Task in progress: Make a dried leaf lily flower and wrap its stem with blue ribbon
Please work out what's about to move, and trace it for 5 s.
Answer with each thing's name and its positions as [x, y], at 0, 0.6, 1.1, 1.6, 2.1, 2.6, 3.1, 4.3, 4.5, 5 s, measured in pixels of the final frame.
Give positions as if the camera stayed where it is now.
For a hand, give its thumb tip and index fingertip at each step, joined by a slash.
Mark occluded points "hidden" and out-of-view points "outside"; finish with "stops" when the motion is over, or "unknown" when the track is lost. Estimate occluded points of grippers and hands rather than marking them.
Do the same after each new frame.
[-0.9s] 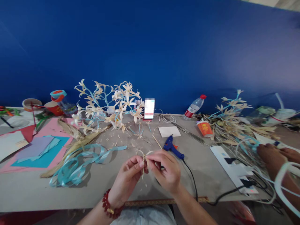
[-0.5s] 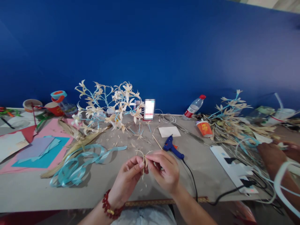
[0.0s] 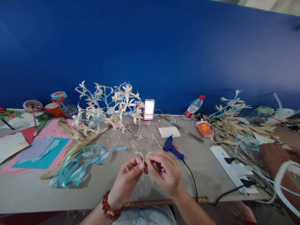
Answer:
small dried leaf lily flower: [144, 160] [145, 164] [146, 165] [145, 165] [121, 155] [127, 156] [130, 159] [135, 155] [135, 155] [116, 150]
blue hot glue gun: [172, 148] [172, 148] [172, 148] [172, 148] [172, 148] [172, 148] [171, 147] [167, 182] [161, 182] [162, 174]
left hand: [144, 164]/[143, 168] [144, 166]/[144, 168] [144, 165]/[146, 170] [144, 166]/[145, 170] [121, 157]/[121, 161] [127, 158]/[126, 160] [129, 162]/[130, 162] [133, 158]/[133, 161] [131, 159]/[132, 159] [115, 154]/[115, 154]
right hand: [149, 161]/[147, 159] [152, 167]/[152, 167] [151, 170]/[148, 169] [151, 169]/[148, 170] [159, 159]/[157, 159] [163, 159]/[159, 159] [176, 154]/[175, 146] [162, 183]/[160, 177] [160, 183]/[156, 176] [161, 180]/[159, 170]

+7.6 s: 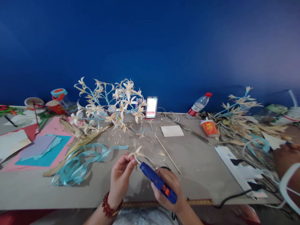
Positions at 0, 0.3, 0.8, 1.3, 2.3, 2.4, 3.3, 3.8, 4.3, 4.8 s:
small dried leaf lily flower: [135, 155] [135, 155] [122, 153] [115, 150] [121, 147] [122, 146] [140, 153] [142, 154] [144, 157] [144, 156]
blue hot glue gun: hidden [159, 177] [173, 146] stops
dried leaf petal: hidden hidden hidden hidden [139, 130] [139, 135] [144, 152] [147, 153] hidden hidden
left hand: [135, 160]/[134, 161] [134, 159]/[134, 162] [121, 158]/[122, 160] [115, 156]/[115, 157] [121, 151]/[122, 153] [123, 150]/[124, 152] [139, 158]/[139, 161] [142, 159]/[141, 163] [144, 161]/[143, 165] [144, 162]/[143, 165]

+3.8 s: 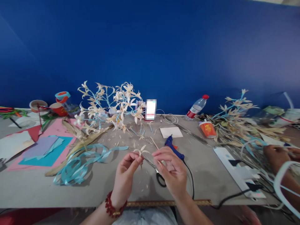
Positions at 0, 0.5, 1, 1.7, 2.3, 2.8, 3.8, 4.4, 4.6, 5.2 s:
small dried leaf lily flower: [141, 153] [143, 155] [143, 155] [143, 157] [143, 156] [143, 157] [145, 159] stops
left hand: [141, 157]/[140, 162] [142, 160]/[142, 163] [142, 160]/[142, 164] [142, 161]/[142, 162] [142, 160]/[141, 161] [143, 161]/[142, 161] [144, 164]/[143, 164] [144, 165]/[143, 164] [144, 164]/[144, 165] [144, 164]/[144, 168]
right hand: [156, 159]/[155, 160] [150, 157]/[147, 157] [150, 156]/[145, 156] [151, 160]/[154, 151] [148, 159]/[150, 156] [146, 159]/[147, 160] [147, 161]/[148, 161] stops

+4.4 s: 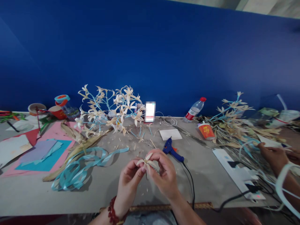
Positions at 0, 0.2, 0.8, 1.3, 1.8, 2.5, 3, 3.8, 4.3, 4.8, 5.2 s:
small dried leaf lily flower: [145, 162] [146, 162] [146, 162] [146, 164] [146, 168] [144, 162] [143, 160] [143, 157] [143, 157] [141, 156] [140, 156]
left hand: [144, 168]/[144, 167] [144, 166]/[145, 168] [144, 166]/[145, 170] [145, 167]/[145, 171] [144, 170]/[145, 176] [144, 166]/[145, 168] [143, 164]/[143, 164] [142, 162]/[142, 162] stops
right hand: [148, 164]/[148, 165] [148, 164]/[148, 164] [148, 164]/[149, 165] [148, 166]/[149, 165] [149, 170]/[149, 170] [148, 165]/[146, 164] [147, 163]/[146, 162] [146, 159]/[148, 162] [146, 159]/[146, 162] [154, 162]/[148, 162] [148, 164]/[148, 167]

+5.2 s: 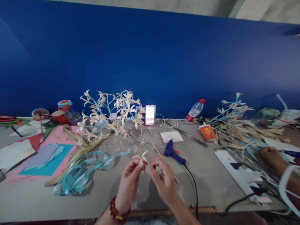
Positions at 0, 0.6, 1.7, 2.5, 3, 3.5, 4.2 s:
small dried leaf lily flower: [141, 158] [141, 161] [126, 158] [136, 155] [139, 157] stops
blue hot glue gun: [172, 153] [172, 153] [171, 151] [185, 151] [164, 184] stops
left hand: [143, 164]/[143, 165] [140, 167]/[140, 167] [127, 163]/[127, 163] [136, 161]/[136, 163] [139, 163]/[140, 167] stops
right hand: [149, 166]/[150, 170] [143, 171]/[143, 173] [174, 156]/[171, 151] [177, 155]/[175, 157] [160, 185]/[159, 181] [161, 188]/[160, 184] [159, 187]/[161, 187]

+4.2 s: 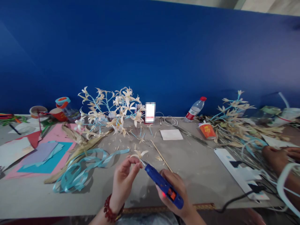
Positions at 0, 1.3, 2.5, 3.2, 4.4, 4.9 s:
small dried leaf lily flower: [139, 156] [135, 158] [114, 155] [121, 156] [142, 160] [141, 159]
blue hot glue gun: [163, 184] [165, 164] [173, 151] stops
dried leaf petal: hidden hidden [135, 148] [139, 157] [144, 161] [143, 161]
left hand: [140, 163]/[140, 166] [135, 164]/[135, 166] [116, 161]/[116, 160] [122, 161]/[122, 162] [143, 165]/[143, 169] [142, 165]/[142, 170]
right hand: [159, 186]/[160, 185] [165, 168]/[164, 162] [137, 147]/[135, 147] [141, 157]/[141, 157] [149, 160]/[145, 159] [149, 161]/[142, 160]

